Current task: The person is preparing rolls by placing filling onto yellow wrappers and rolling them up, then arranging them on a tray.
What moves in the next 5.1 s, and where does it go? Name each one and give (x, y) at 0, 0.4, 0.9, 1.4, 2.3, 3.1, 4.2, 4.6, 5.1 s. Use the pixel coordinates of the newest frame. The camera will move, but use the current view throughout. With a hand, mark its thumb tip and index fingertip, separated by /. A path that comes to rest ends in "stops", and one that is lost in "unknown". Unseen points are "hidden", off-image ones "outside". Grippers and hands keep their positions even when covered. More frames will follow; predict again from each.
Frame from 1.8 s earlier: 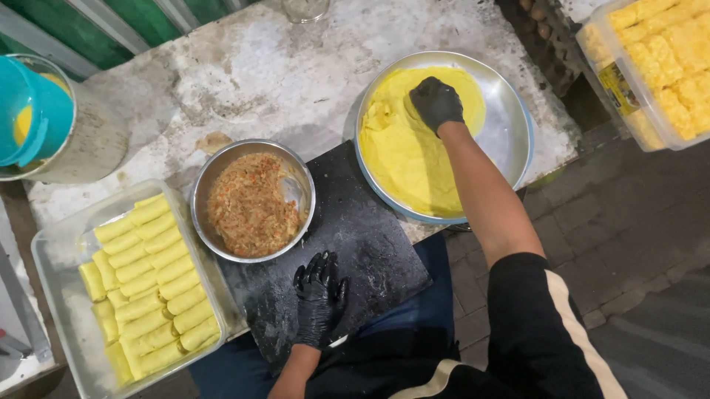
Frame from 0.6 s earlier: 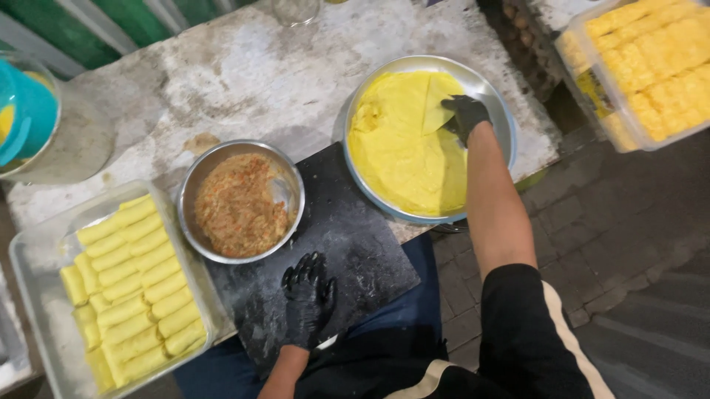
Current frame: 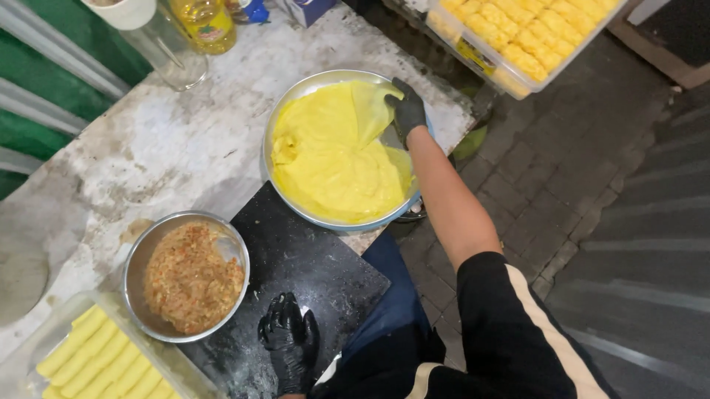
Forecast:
yellow wrapper: (373, 111) (415, 99) (347, 249) (307, 331) (310, 381) (250, 330) (277, 336) stops
left hand: (306, 307)/(292, 291) (305, 311)/(292, 295) (325, 280)/(320, 253) (276, 358)/(269, 341) outside/(291, 384) (220, 372)/(214, 359) (234, 326)/(199, 330) (220, 323)/(210, 311) (219, 324)/(214, 305)
right hand: (388, 97)/(393, 79) (422, 83)/(428, 56) (382, 244)/(341, 224) (318, 330)/(290, 286) (295, 377)/(291, 363) (278, 312)/(273, 301) (230, 254)/(200, 250) (195, 243)/(184, 232) (247, 242)/(244, 236)

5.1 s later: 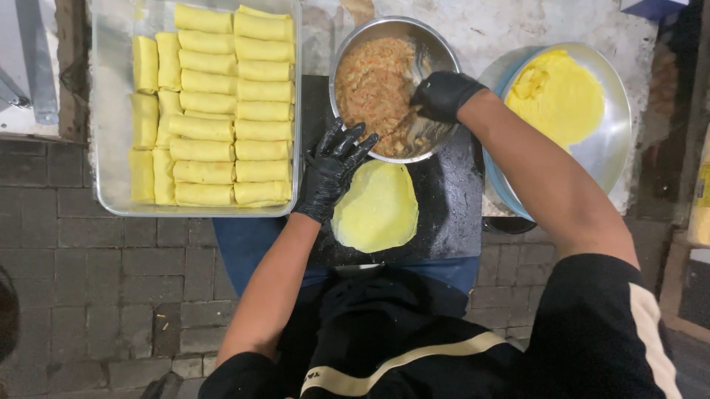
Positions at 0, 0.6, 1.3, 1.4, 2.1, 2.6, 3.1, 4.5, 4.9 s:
portion of orange-brown filling: hidden (402, 145) (396, 149) (397, 150) (403, 199) (383, 250) (382, 245) (393, 241) (385, 239)
left hand: (349, 152)/(374, 137) (359, 156)/(375, 139) (362, 155)/(376, 137) (362, 155)/(376, 137) (364, 184)/(370, 172) (370, 242)/(372, 235) (368, 243)/(370, 223) (376, 241)/(372, 215) (375, 241)/(373, 219)
right hand: (415, 115)/(411, 106) (409, 141)/(409, 130) (401, 150)/(399, 146) (401, 147)/(397, 144) (415, 188)/(410, 173) (374, 233)/(370, 224) (377, 249)/(386, 226) (406, 235)/(413, 224) (398, 234)/(404, 232)

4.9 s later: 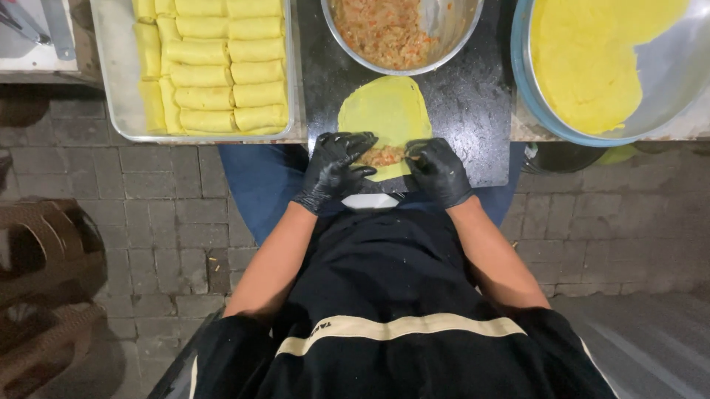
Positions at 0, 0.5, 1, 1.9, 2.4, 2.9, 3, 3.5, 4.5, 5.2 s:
left hand: (382, 169)/(378, 144) (371, 172)/(368, 150) (352, 154)/(357, 141) (374, 176)/(362, 176) (370, 181)/(359, 179) (371, 172)/(359, 173) (374, 168)/(363, 171) (369, 181)/(364, 170) (364, 135)/(356, 136) (370, 165)/(373, 151)
right hand: (403, 157)/(408, 154) (439, 132)/(449, 129) outside (404, 156)/(403, 151) (409, 166)/(405, 156) (399, 175)/(400, 161) (391, 178)/(393, 161) (387, 182)/(394, 174) (389, 136)/(393, 130) (381, 158)/(380, 142)

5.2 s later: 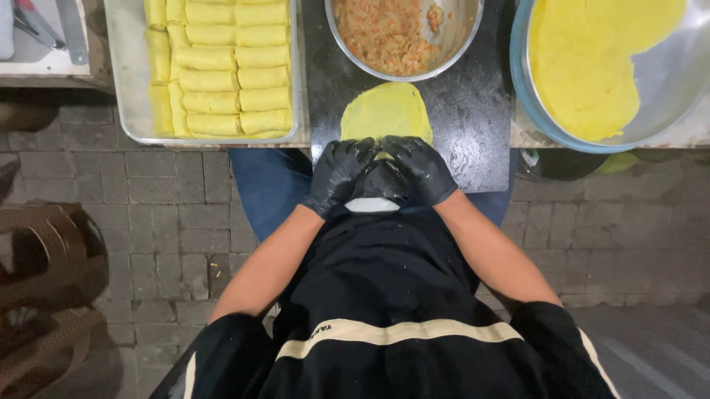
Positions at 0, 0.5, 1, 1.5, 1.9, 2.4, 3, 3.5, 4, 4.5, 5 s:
left hand: (373, 168)/(375, 155) (372, 158)/(374, 132) (388, 168)/(387, 139) (386, 169)/(385, 143) (365, 170)/(363, 139) (352, 158)/(345, 155) (364, 167)/(368, 159) (371, 160)/(385, 150) (371, 125)/(362, 103) (380, 146)/(369, 111) (379, 117)/(368, 99)
right hand: (383, 160)/(382, 145) (392, 162)/(394, 145) (419, 169)/(427, 160) (415, 155)/(409, 149) (386, 159)/(385, 148) (380, 161)/(381, 150) (382, 162)/(382, 149) (374, 155)/(371, 134) (398, 148)/(424, 116) (385, 147)/(385, 132) (388, 125)/(397, 105)

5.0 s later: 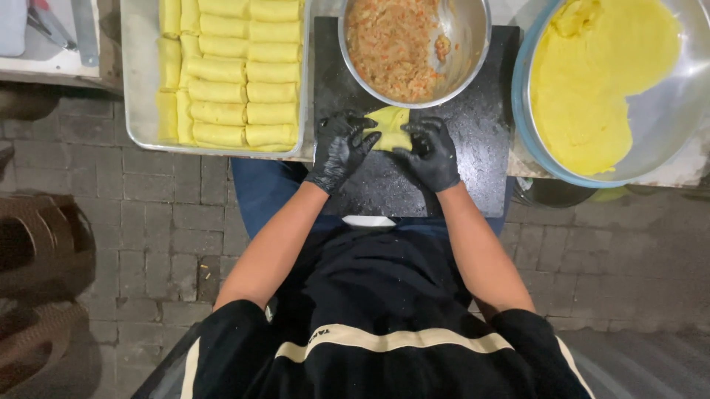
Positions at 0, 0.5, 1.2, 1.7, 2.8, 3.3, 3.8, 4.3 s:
yellow wrapper: (388, 130) (387, 126) (389, 127) (389, 125) (389, 124) (391, 118) (388, 116) (384, 149)
left hand: (384, 134)/(374, 116) (385, 139)/(375, 111) (389, 140)/(385, 111) (384, 139)/(381, 106) (385, 128)/(379, 103) (389, 105)/(379, 93) (386, 122)/(380, 91) (381, 159)/(373, 139)
right hand: (393, 144)/(404, 126) (404, 123)/(405, 116) (386, 134)/(395, 109) (390, 136)/(396, 106) (393, 137)/(395, 124) (407, 115)/(420, 106) (392, 131)/(404, 110) (385, 162)/(395, 141)

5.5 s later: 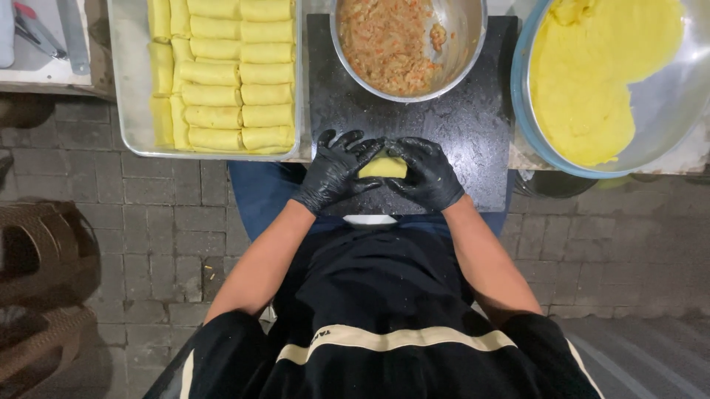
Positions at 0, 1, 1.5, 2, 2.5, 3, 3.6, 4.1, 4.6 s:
yellow wrapper: (383, 167) (384, 161) (389, 150) (396, 145) (391, 153) (321, 183) (194, 38) (201, 54) (201, 54)
left hand: (378, 184)/(380, 149) (377, 173)/(379, 144) (383, 144)/(380, 133) (386, 163)/(388, 143) (400, 149)/(391, 141) (359, 177)/(353, 168) (220, 54)/(217, 28) (227, 64)/(228, 44) (432, 268)/(420, 273)
right hand: (377, 177)/(386, 144) (379, 174)/(389, 135) (389, 155)/(396, 137) (401, 131)/(406, 119) (387, 158)/(396, 129) (414, 167)/(421, 135) (424, 165)/(429, 150) (426, 163)/(424, 151) (431, 163)/(427, 160)

